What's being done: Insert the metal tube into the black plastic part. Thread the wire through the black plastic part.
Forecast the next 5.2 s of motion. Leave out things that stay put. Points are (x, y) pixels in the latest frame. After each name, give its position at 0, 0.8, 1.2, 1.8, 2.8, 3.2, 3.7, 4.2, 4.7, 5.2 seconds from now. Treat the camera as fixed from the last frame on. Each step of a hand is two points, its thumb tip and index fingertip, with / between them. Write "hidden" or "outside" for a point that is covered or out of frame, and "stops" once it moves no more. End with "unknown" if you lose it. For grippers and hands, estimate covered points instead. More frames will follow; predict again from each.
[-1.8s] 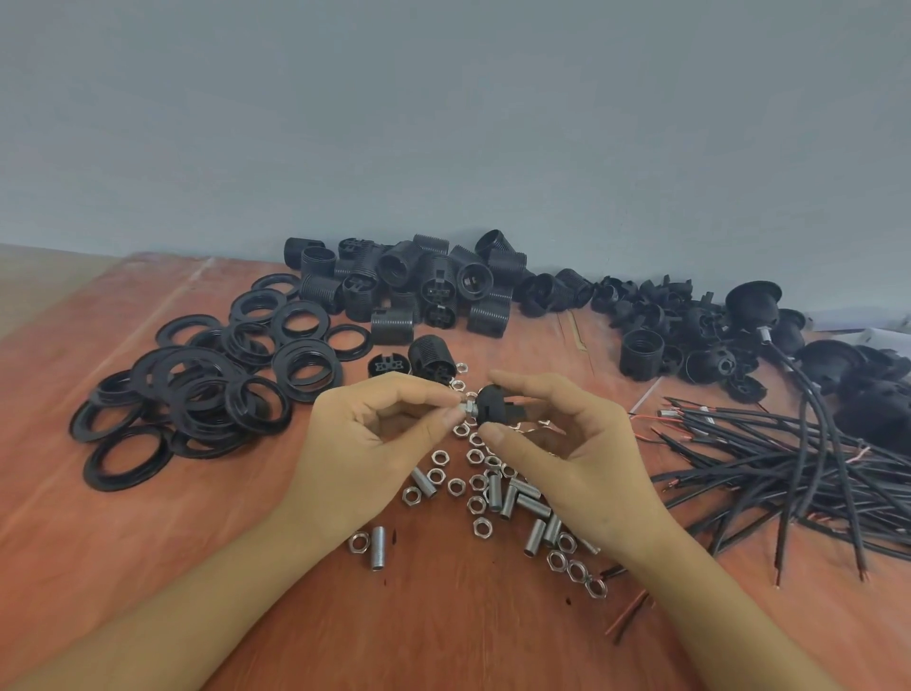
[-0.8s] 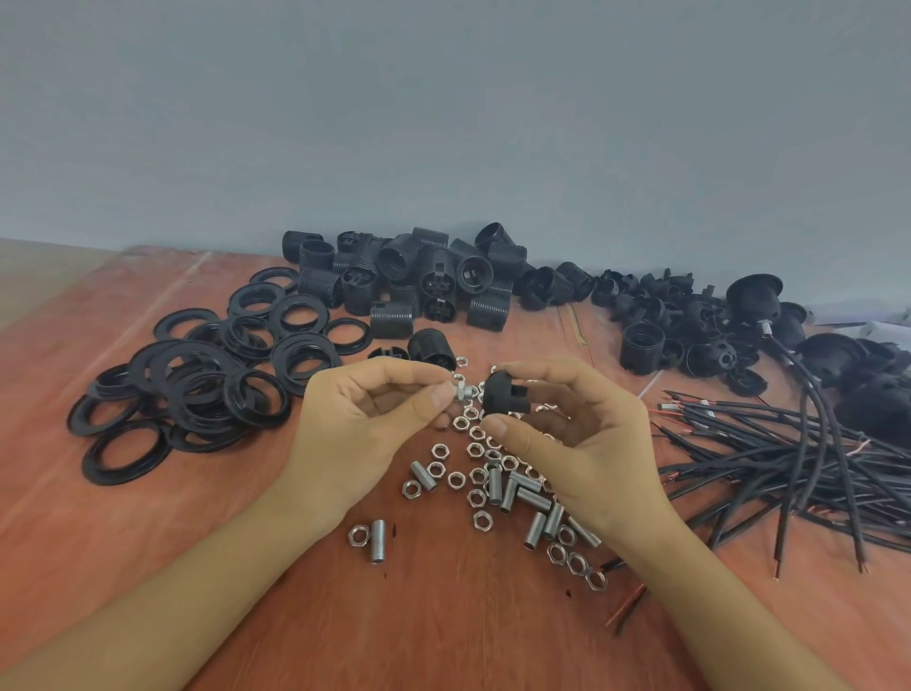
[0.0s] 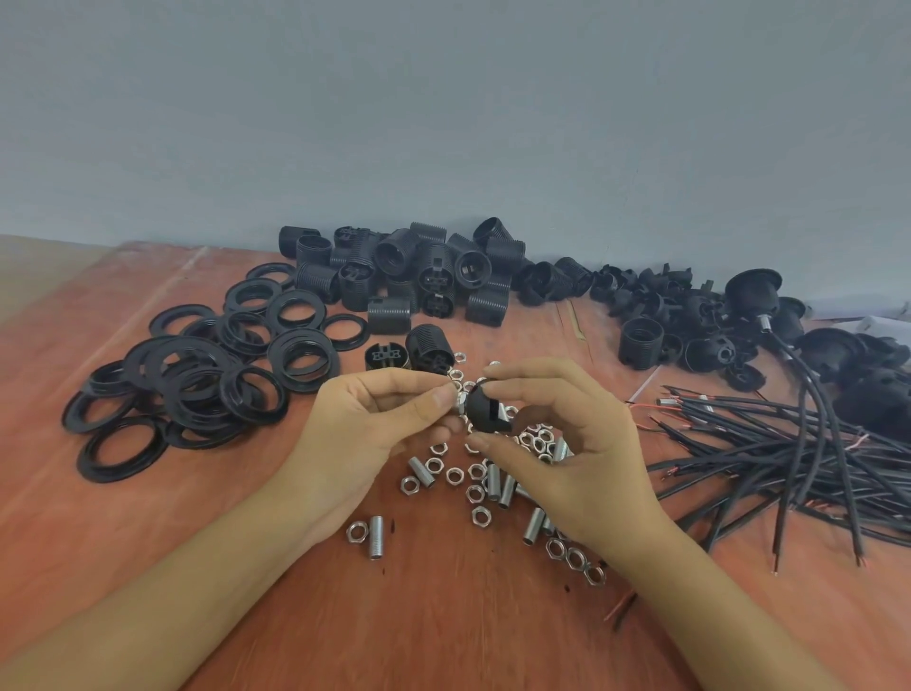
threaded metal tube with nut: (461, 402) (466, 401) (468, 405) (451, 376) (478, 418) (490, 422) (429, 361) (436, 369) (437, 373) (451, 389)
black domed plastic cap: (484, 409) (491, 402) (494, 404) (475, 375) (499, 421) (510, 428) (450, 355) (459, 367) (460, 374) (472, 391)
black sheathed wire: hidden hidden hidden hidden hidden hidden hidden (699, 430) (572, 409) (553, 418)
left hand: (450, 402)/(458, 393) (452, 396)/(464, 392) (455, 406)/(473, 386) (442, 389)/(451, 358) (472, 415)/(483, 398) (485, 430)/(490, 407) (420, 370)/(435, 349) (424, 373)/(441, 355) (426, 378)/(445, 359) (441, 391)/(459, 375)
right hand: (471, 431)/(486, 379) (473, 433)/(494, 372) (484, 429)/(495, 369) (548, 355)/(488, 416) (505, 389)/(492, 391) (535, 367)/(534, 456) (641, 421)/(635, 424) (626, 362)/(620, 354) (527, 388)/(517, 384) (515, 402)/(500, 387)

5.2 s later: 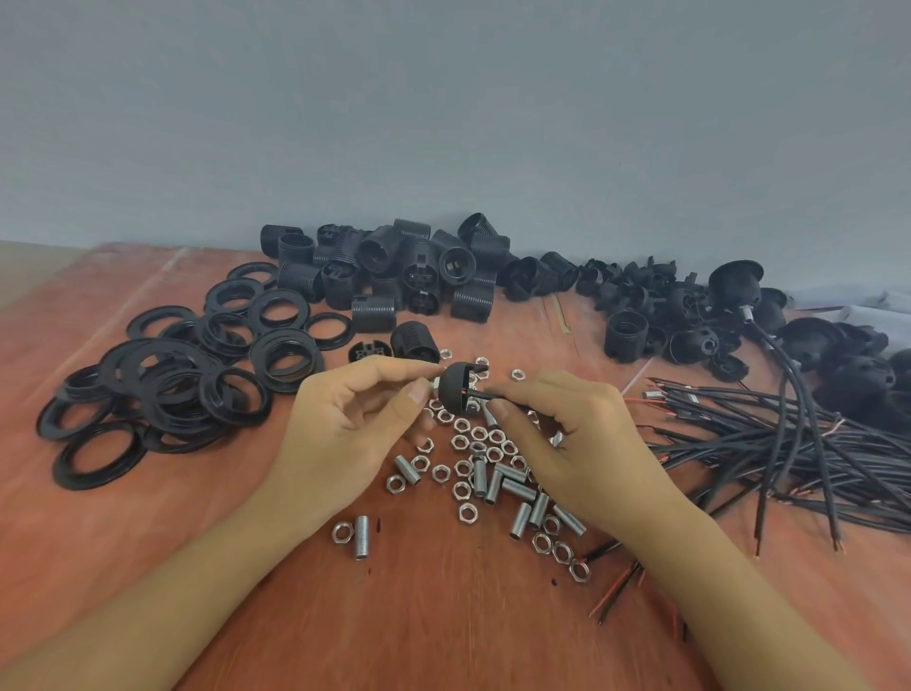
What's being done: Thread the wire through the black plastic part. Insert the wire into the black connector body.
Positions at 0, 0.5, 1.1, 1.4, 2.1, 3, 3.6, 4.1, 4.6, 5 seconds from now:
threaded metal tube with nut: (434, 386) (429, 384) (422, 384) (410, 379) (428, 382) (447, 434) (453, 447) (459, 459) (444, 444) (398, 461)
black domed plastic cap: (455, 388) (451, 388) (445, 391) (435, 382) (451, 386) (474, 434) (477, 431) (480, 428) (462, 412) (426, 438)
black sheathed wire: (538, 413) (534, 408) (530, 419) (536, 426) (527, 428) (537, 429) (476, 470) (420, 508) (412, 507) (342, 537)
left hand: (424, 389)/(442, 371) (422, 377)/(437, 367) (414, 375)/(440, 366) (406, 372)/(444, 366) (419, 377)/(443, 368) (438, 428)/(454, 420) unknown
right hand: (499, 397)/(484, 383) (500, 395)/(487, 378) (493, 403)/(482, 384) (490, 399)/(482, 389) (489, 399)/(483, 407) (510, 420)/(480, 382) unknown

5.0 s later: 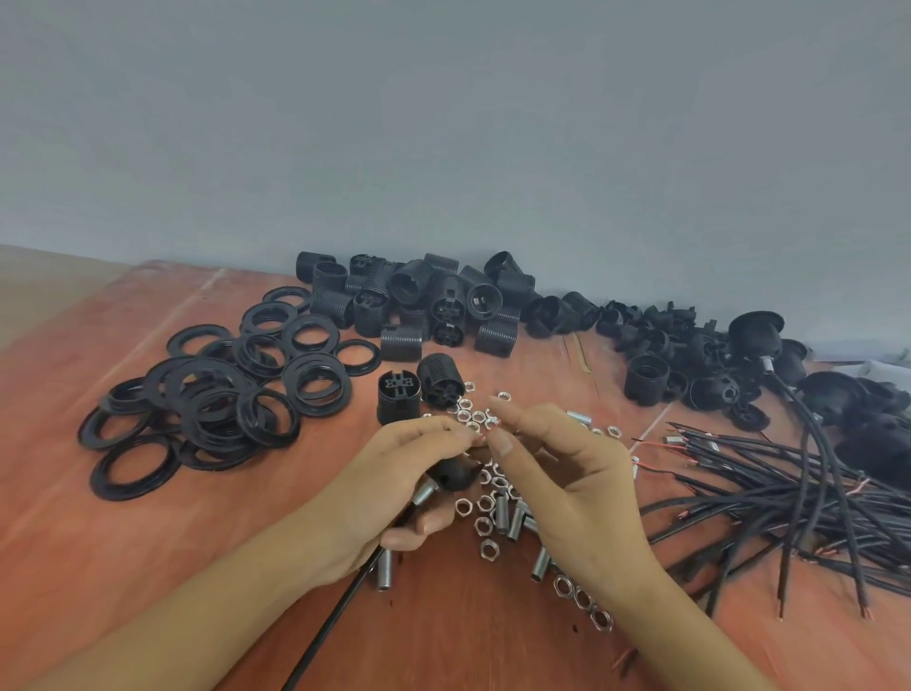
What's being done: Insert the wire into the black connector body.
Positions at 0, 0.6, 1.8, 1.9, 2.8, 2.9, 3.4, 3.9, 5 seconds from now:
black domed plastic cap: (453, 470) (386, 413) (412, 448) (413, 449) (418, 457) (419, 460) (427, 480) (420, 466) (418, 461)
black sheathed wire: (369, 566) (326, 571) (302, 626) (304, 625) (298, 626) (291, 632) (284, 651) (296, 645) (293, 633)
black threaded connector body: (440, 380) (435, 373) (500, 422) (498, 426) (514, 436) (511, 439) (520, 451) (521, 440) (507, 454)
left hand: (476, 437)/(485, 459) (434, 398)/(436, 424) (467, 425)/(470, 445) (467, 427)/(468, 450) (468, 436)/(466, 456) (468, 434)/(465, 451) (478, 452)/(475, 454) (478, 442)/(471, 452) (479, 443)/(476, 466)
right hand: (492, 438)/(485, 398) (436, 400)/(421, 345) (520, 411)/(499, 396) (516, 414)/(497, 393) (496, 427)/(494, 398) (496, 427)/(484, 407) (502, 421)/(484, 393) (510, 414)/(488, 402) (507, 405)/(480, 430)

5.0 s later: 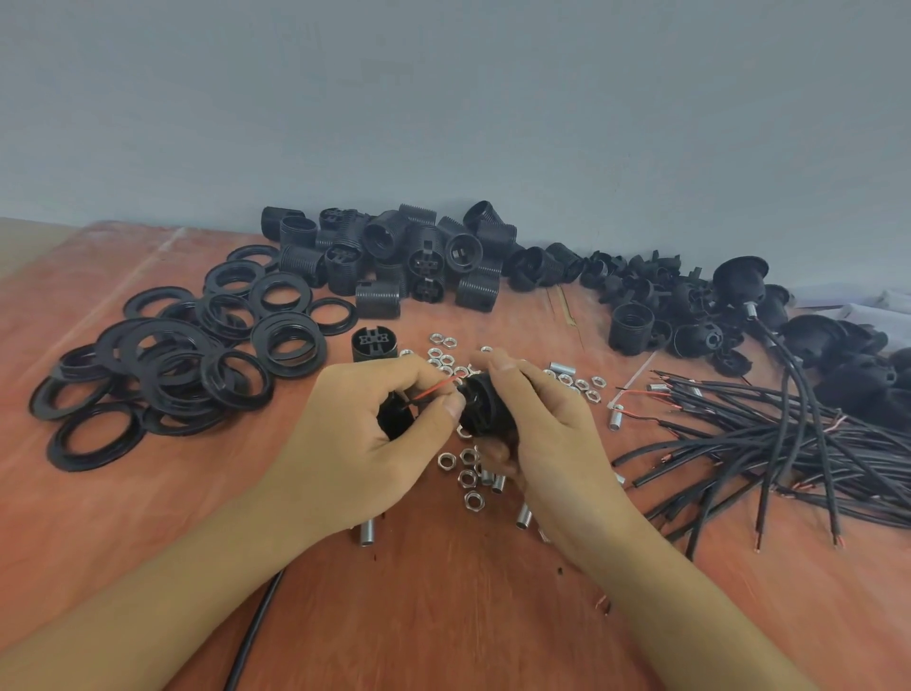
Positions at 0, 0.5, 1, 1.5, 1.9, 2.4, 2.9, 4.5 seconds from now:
black domed plastic cap: (396, 415) (388, 404) (370, 384) (405, 417) (404, 418) (404, 414) (396, 415) (384, 403)
black sheathed wire: (270, 591) (290, 565) (283, 562) (273, 601) (260, 605) (261, 607) (274, 607) (323, 568)
black threaded connector body: (490, 405) (515, 411) (543, 388) (496, 414) (493, 416) (501, 400) (494, 401) (505, 404)
left hand: (459, 393)/(457, 417) (457, 388)/(453, 412) (441, 363)/(449, 370) (468, 393)/(474, 399) (469, 394)/(461, 402) (464, 386)/(449, 394) (452, 389)/(451, 389) (454, 372)/(456, 380)
right hand: (488, 355)/(461, 382) (461, 394)/(461, 404) (530, 357)/(519, 367) (481, 370)/(477, 402) (484, 365)/(470, 390) (490, 356)/(468, 365) (475, 381)/(474, 375) (506, 394)/(519, 376)

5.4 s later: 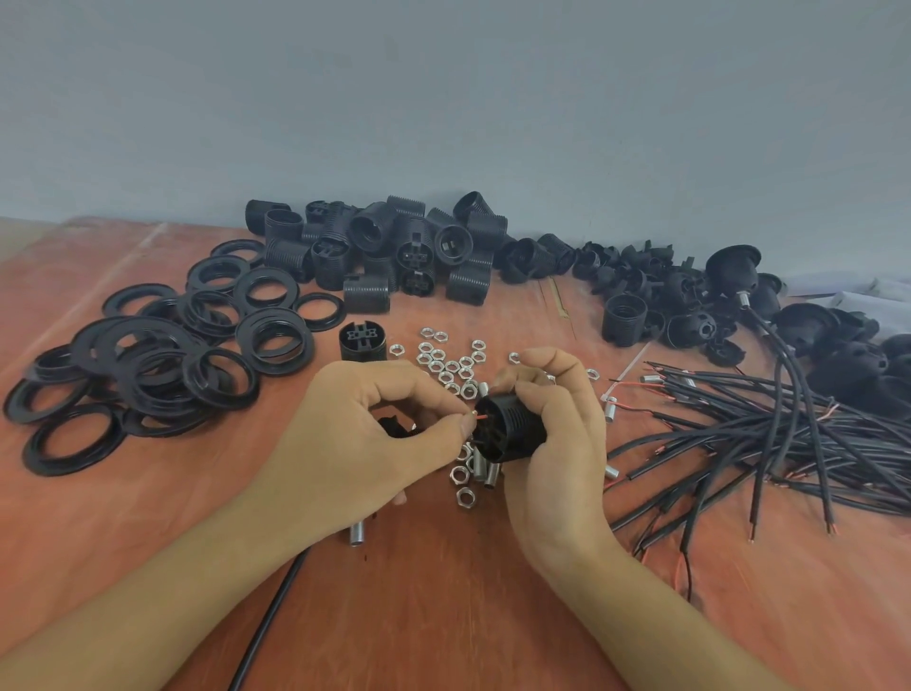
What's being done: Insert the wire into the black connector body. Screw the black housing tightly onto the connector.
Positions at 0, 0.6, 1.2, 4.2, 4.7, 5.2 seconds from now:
black domed plastic cap: (394, 429) (396, 432) (392, 427) (405, 428) (437, 384) (453, 417)
black sheathed wire: (292, 574) (282, 590) (288, 585) (274, 598) (332, 552) (341, 572)
black threaded connector body: (508, 426) (498, 427) (500, 419) (511, 405) (528, 373) (534, 377)
left hand: (471, 420)/(465, 417) (464, 412)/(466, 420) (464, 404)/(464, 412) (478, 422)/(471, 391) (463, 411)/(464, 328) (495, 431)/(484, 344)
right hand: (514, 392)/(510, 365) (501, 391)/(482, 381) (514, 381)/(494, 373) (501, 367)/(505, 369) (541, 338)/(510, 322) (549, 326)/(513, 325)

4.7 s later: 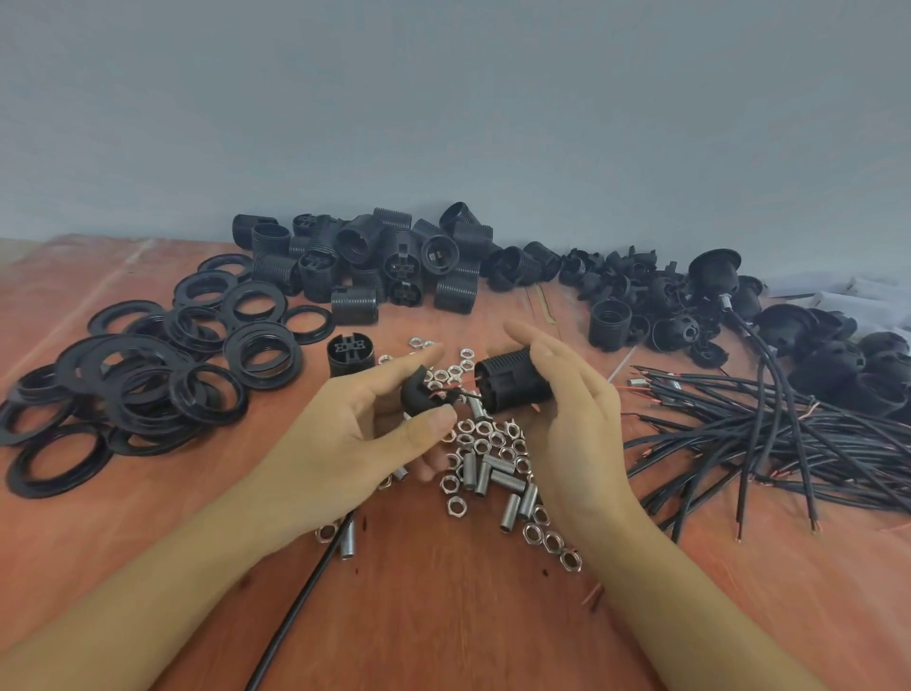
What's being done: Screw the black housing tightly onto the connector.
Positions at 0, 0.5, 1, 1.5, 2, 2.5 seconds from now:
threaded metal tube with nut: hidden (418, 455) (435, 454) (431, 441) (428, 430) (417, 417)
black domed plastic cap: (424, 395) (441, 426) (457, 427) (457, 428) (465, 418) (454, 412)
black sheathed wire: (322, 566) (331, 586) (382, 573) (397, 555) (362, 558) (344, 558)
black threaded connector body: (514, 380) (519, 385) (489, 400) (486, 398) (498, 409) (499, 412)
left hand: (450, 420)/(450, 338) (482, 439)/(470, 353) (497, 450)/(516, 424) (485, 451)/(470, 398) (467, 434)/(494, 421) (458, 419)/(484, 423)
right hand: (526, 346)/(494, 331) (532, 334)/(498, 334) (487, 353)/(458, 332) (491, 345)/(448, 349) (491, 344)/(475, 386) (495, 350)/(461, 383)

